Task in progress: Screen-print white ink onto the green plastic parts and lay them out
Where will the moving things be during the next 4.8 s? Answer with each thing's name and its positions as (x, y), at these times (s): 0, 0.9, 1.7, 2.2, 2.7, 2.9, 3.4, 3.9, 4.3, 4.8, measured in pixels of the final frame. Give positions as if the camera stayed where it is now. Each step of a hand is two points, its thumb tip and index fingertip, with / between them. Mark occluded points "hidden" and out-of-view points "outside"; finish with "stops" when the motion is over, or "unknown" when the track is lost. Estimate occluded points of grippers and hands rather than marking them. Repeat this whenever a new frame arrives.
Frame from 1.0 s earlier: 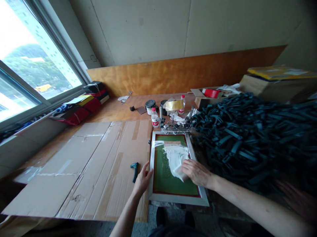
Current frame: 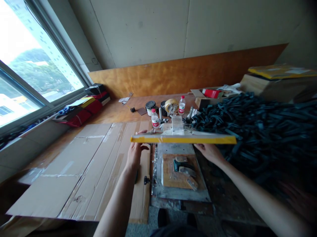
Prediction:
screen-printing frame with green mesh: (179, 137) (181, 120) (180, 124) (175, 168) (175, 168) (175, 168) (178, 154) (176, 120) stops
small ink squeegee: (177, 124) hidden hidden (175, 148) (176, 164) (179, 175) (176, 136) stops
green plastic handle part: (182, 165) hidden hidden (130, 174) stops
green plastic handle part: hidden hidden (179, 165) hidden hidden hidden hidden (175, 159) (119, 177) (125, 177)
right hand: (195, 145)/(197, 147) (224, 142)/(217, 140) (189, 167)/(180, 164) (181, 150)/(177, 145) (184, 166)/(183, 169) (185, 171)/(180, 172) (192, 133)/(192, 131) (180, 164)/(181, 166) (226, 146)/(220, 148) (182, 167)/(178, 167)

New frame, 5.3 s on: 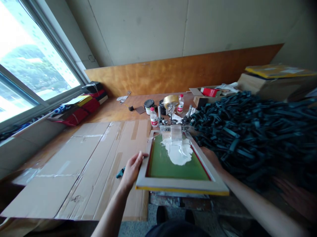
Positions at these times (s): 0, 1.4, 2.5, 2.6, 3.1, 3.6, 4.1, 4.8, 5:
screen-printing frame with green mesh: (177, 158) (176, 163) (175, 118) (175, 118) (175, 118) (175, 164) (174, 166) (174, 166) (176, 156)
small ink squeegee: (176, 135) (176, 135) (176, 135) (176, 135) (176, 135) (176, 135) (179, 168) (177, 146) (178, 132)
green plastic handle part: hidden hidden (110, 185) (110, 185) (113, 183) (116, 181) stops
left hand: (143, 153)/(147, 153) (147, 160)/(148, 157) (118, 180)/(118, 185) unknown
right hand: (197, 150)/(193, 150) (180, 135)/(177, 123) (237, 146)/(227, 146) (239, 146)/(229, 145) (184, 165)/(176, 163) (191, 144)/(189, 136) (186, 166)/(183, 169) (178, 149)/(173, 142) (190, 130)/(191, 124)

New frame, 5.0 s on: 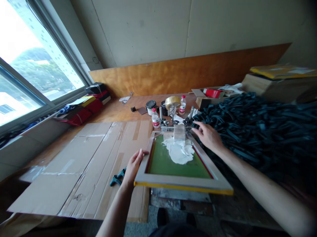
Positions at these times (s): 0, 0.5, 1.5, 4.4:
screen-printing frame with green mesh: (177, 158) (180, 120) stops
small ink squeegee: (179, 133) hidden hidden (178, 144)
green plastic handle part: (137, 170) (137, 170) (136, 170) (128, 122)
green plastic handle part: (130, 173) (130, 173) (130, 174) (124, 122)
green plastic handle part: (122, 174) (122, 174) (125, 177) (121, 123)
green plastic handle part: (116, 180) (116, 180) (119, 180) (118, 123)
green plastic handle part: hidden (176, 159) (113, 185) (115, 124)
left hand: (144, 151)/(148, 153) (168, 156)/(173, 162) (120, 184)/(116, 188) unknown
right hand: (192, 132)/(192, 125) (183, 164)/(184, 166) (208, 141)/(205, 137) (181, 148)/(178, 141)

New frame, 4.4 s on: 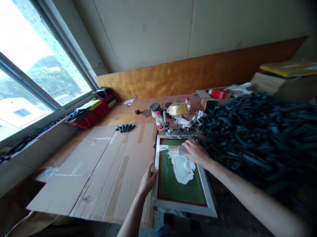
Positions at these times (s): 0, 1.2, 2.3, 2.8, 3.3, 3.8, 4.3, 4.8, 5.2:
screen-printing frame with green mesh: (181, 172) (183, 160) (181, 127) (181, 127) (181, 169) (179, 173) (179, 173) (184, 140) (181, 126)
small ink squeegee: (183, 150) (182, 138) (182, 138) (182, 138) (182, 138) (184, 175) (185, 173) (180, 127) (180, 127)
green plastic handle part: hidden hidden hidden (200, 158) hidden hidden hidden (186, 170) (179, 163)
right hand: (186, 153)/(183, 146) (199, 137)/(198, 135) (241, 146)/(237, 147) (210, 160)/(201, 156) (204, 159)/(200, 159) (193, 175)/(189, 177) (187, 173)/(184, 171) (196, 154)/(199, 156) (185, 169)/(186, 171)

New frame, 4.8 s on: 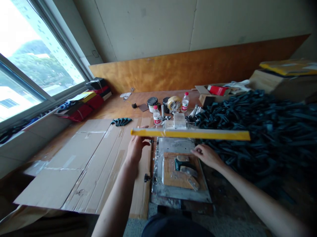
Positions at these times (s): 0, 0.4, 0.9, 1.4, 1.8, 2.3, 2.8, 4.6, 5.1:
screen-printing frame with green mesh: (183, 134) (181, 120) (181, 120) (181, 120) (182, 121) (176, 166) stops
small ink squeegee: (179, 121) (179, 121) (179, 121) (179, 121) (179, 121) (179, 121) (184, 166) hidden hidden
green plastic handle part: (182, 165) (176, 158) (123, 171) (129, 170) stops
green plastic handle part: hidden hidden hidden (187, 163) (179, 165) hidden hidden (121, 172) (123, 170)
left hand: (141, 129)/(148, 130) (172, 161)/(176, 167) (129, 170)/(128, 177) (137, 144)/(139, 150) (139, 119)/(147, 128) (153, 166)/(149, 158) (153, 166)/(151, 161) (123, 180)/(126, 175) (138, 138)/(141, 138)
right hand: (193, 149)/(196, 150) (182, 163)/(183, 165) (228, 144)/(223, 143) (188, 165)/(186, 163) (179, 167)/(175, 167) (185, 145)/(183, 136) (187, 167)/(187, 170) (225, 152)/(221, 151) (196, 159)/(189, 157)

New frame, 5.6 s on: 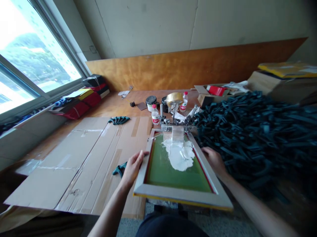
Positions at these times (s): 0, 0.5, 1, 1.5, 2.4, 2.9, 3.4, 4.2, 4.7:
screen-printing frame with green mesh: (177, 163) (173, 166) (173, 166) (183, 136) (180, 120) (180, 120) (177, 163) (173, 166) (176, 166)
small ink squeegee: (178, 134) (179, 168) (180, 164) (178, 122) (178, 122) (178, 122) (178, 122) (177, 163) (177, 139)
green plastic handle part: hidden hidden hidden (180, 164) (111, 177) stops
left hand: (144, 152)/(148, 152) (150, 165)/(148, 159) (150, 164)/(148, 159) (139, 128)/(147, 131) (118, 173)/(118, 182) (132, 136)/(135, 138) (142, 155)/(147, 156) (149, 169)/(149, 165) (145, 161)/(147, 157)
right hand: (200, 148)/(194, 144) (184, 165)/(182, 168) (179, 166)/(177, 163) (193, 147)/(197, 148) (220, 162)/(213, 157) (175, 165)/(172, 158) (199, 146)/(196, 144) (185, 165)/(180, 168) (180, 138)/(178, 127)

